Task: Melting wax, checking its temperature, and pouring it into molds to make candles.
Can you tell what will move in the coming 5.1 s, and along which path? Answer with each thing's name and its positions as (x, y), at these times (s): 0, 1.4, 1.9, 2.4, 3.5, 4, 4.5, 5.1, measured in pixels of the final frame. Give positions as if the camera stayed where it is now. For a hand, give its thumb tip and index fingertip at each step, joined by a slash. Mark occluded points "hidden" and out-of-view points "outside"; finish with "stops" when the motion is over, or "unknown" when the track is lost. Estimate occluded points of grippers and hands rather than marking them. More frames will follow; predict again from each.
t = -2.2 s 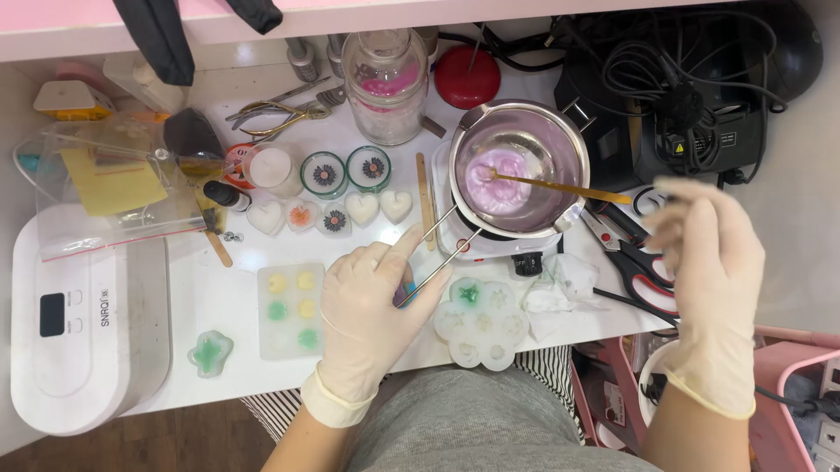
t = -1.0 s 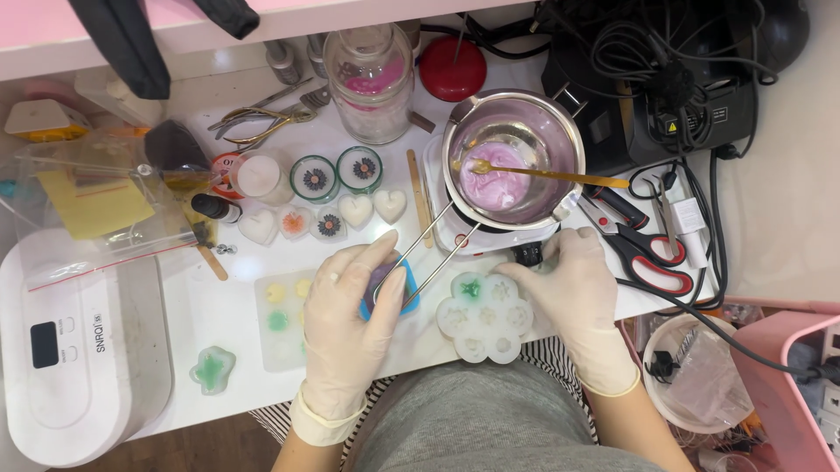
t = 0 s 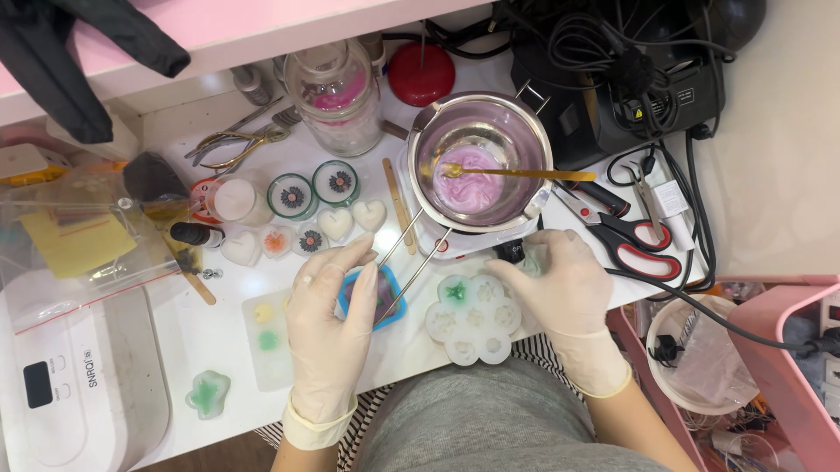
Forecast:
black digital probe thermometer: (598, 195) (601, 194) (603, 200) (738, 220) (474, 259) (475, 231) (470, 219) (469, 217)
left hand: (374, 272)/(366, 242) (367, 270)/(359, 239) (364, 273)/(355, 241) (349, 276)/(335, 240) (472, 258)/(467, 226) (461, 249)/(463, 188) (444, 247)/(451, 182) (445, 251)/(457, 185)
right hand: (492, 266)/(534, 247) (616, 202)/(625, 189) (607, 212)/(618, 181) (747, 240)/(770, 221) (538, 295)/(519, 216) (535, 244)/(523, 183) (508, 243)/(505, 177) (506, 236)/(508, 156)

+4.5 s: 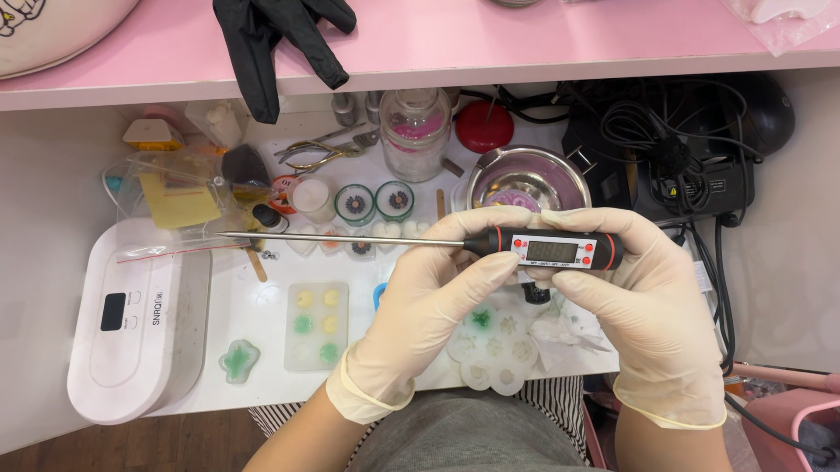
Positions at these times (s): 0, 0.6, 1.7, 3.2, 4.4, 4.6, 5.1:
black digital probe thermometer: (530, 246) (530, 245) (536, 246) (536, 250) (519, 258) (515, 256) (518, 252)
left hand: (508, 264)/(518, 215) (508, 267)/(523, 218) (528, 276)/(520, 212) (534, 277)/(522, 227) (507, 259)/(508, 234) (499, 248)/(491, 232) (506, 241)/(483, 225)
right hand: (554, 275)/(560, 220) (555, 268)/(565, 203) (568, 266)/(565, 200) (593, 232)/(570, 179) (592, 255)/(550, 211) (590, 253)/(551, 212) (578, 247)/(545, 215)

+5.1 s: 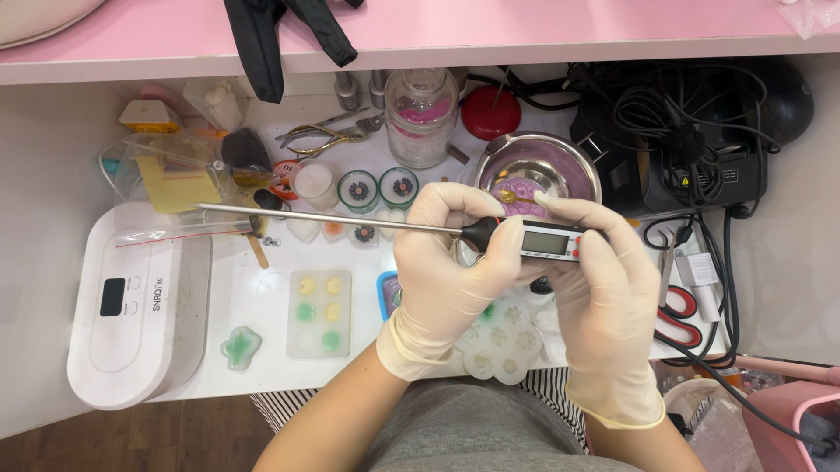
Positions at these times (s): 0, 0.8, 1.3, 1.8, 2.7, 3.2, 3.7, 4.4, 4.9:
black digital probe thermometer: (526, 239) (549, 220) (547, 232) (538, 230) (548, 234) (544, 233) (544, 233) (546, 229) (545, 225)
left hand: (514, 227)/(490, 211) (542, 275)/(528, 294) (535, 229)/(534, 213) (529, 218)/(518, 230) (541, 225)/(521, 240) (533, 221)/(516, 234) (533, 220)/(519, 233) (537, 214)/(523, 225) (539, 210)/(528, 218)
right hand: (589, 234)/(555, 201) (613, 214)/(585, 200) (610, 207)/(575, 190) (604, 209)/(571, 193) (600, 210)/(580, 194) (594, 213)/(571, 197) (592, 214)/(570, 201) (596, 208)/(573, 196) (595, 204)/(574, 191)

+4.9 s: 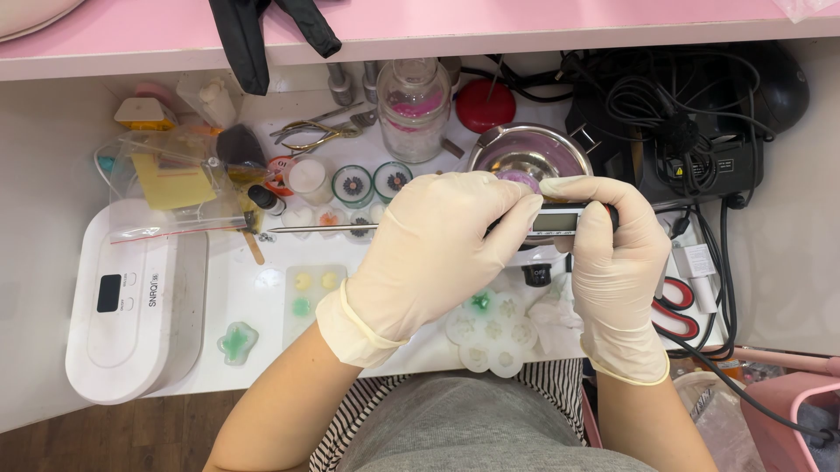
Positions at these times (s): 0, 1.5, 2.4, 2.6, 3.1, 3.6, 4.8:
left hand: (532, 204)/(522, 213) (527, 207)/(515, 210) (531, 217)/(527, 204) (538, 211)/(535, 191) (524, 224)/(548, 162) (526, 230)/(550, 168) (515, 241)/(532, 191)
right hand: (589, 199)/(568, 186) (582, 208)/(577, 167) (566, 217)/(595, 146) (534, 217)/(608, 130) (531, 217)/(602, 144) (534, 227)/(598, 154) (578, 248)/(610, 177)

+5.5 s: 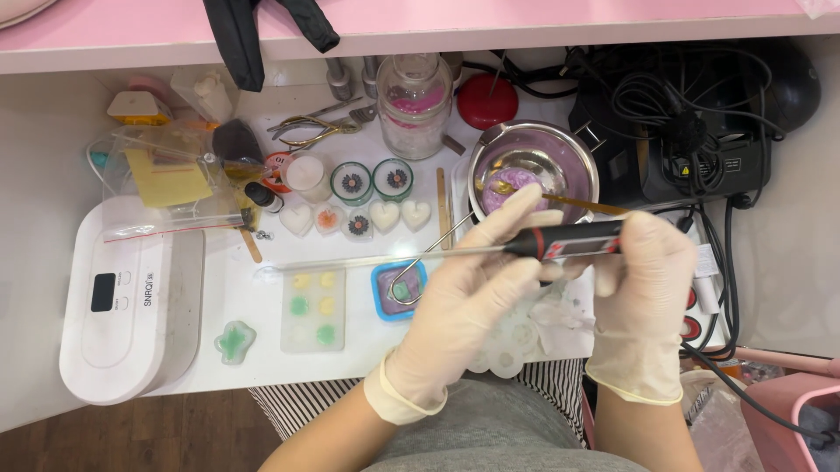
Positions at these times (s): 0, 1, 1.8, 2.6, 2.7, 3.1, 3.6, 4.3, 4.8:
black digital probe thermometer: (558, 241) (528, 250) (528, 246) (526, 241) (524, 239) (545, 224) (531, 219) (718, 203) (725, 207)
left hand: (531, 265)/(538, 194) (498, 245)/(513, 250) (499, 235)/(514, 221) (500, 224)/(513, 209) (500, 222)/(514, 210) (519, 220)/(530, 184) (521, 231)/(513, 185) (446, 230)/(467, 224) (421, 229)/(447, 223)
right hand: (648, 220)/(605, 240) (535, 257)/(532, 226) (539, 264)/(525, 223) (532, 258)/(523, 219) (532, 256)/(523, 217) (552, 249)/(584, 167) (604, 212)/(575, 193) (797, 196)/(817, 154) (782, 196)/(818, 162)

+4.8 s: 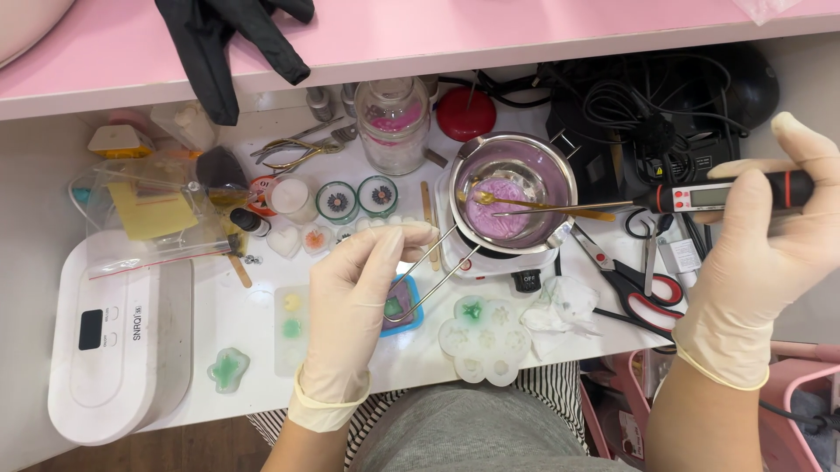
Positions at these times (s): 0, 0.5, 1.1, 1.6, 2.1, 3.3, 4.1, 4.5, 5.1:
black digital probe thermometer: (692, 198) (696, 196) (681, 178) (672, 138) (667, 137) (664, 138) (681, 142) (669, 152) (658, 159)
left hand: (397, 239)/(423, 232) (412, 248)/(431, 239) (385, 245)/(408, 237) (390, 243)/(411, 238) (389, 245)/(410, 238) (388, 248)/(410, 241) (392, 252)/(413, 244) (396, 254)/(416, 246) (398, 256)/(416, 246)
right hand: (743, 184)/(773, 150) (747, 175)/(775, 138) (733, 156)/(717, 139) (662, 152)/(709, 77) (652, 149)/(697, 79) (647, 148)/(683, 89) (656, 144)/(706, 95) (697, 123)/(670, 120) (707, 133)/(659, 123)

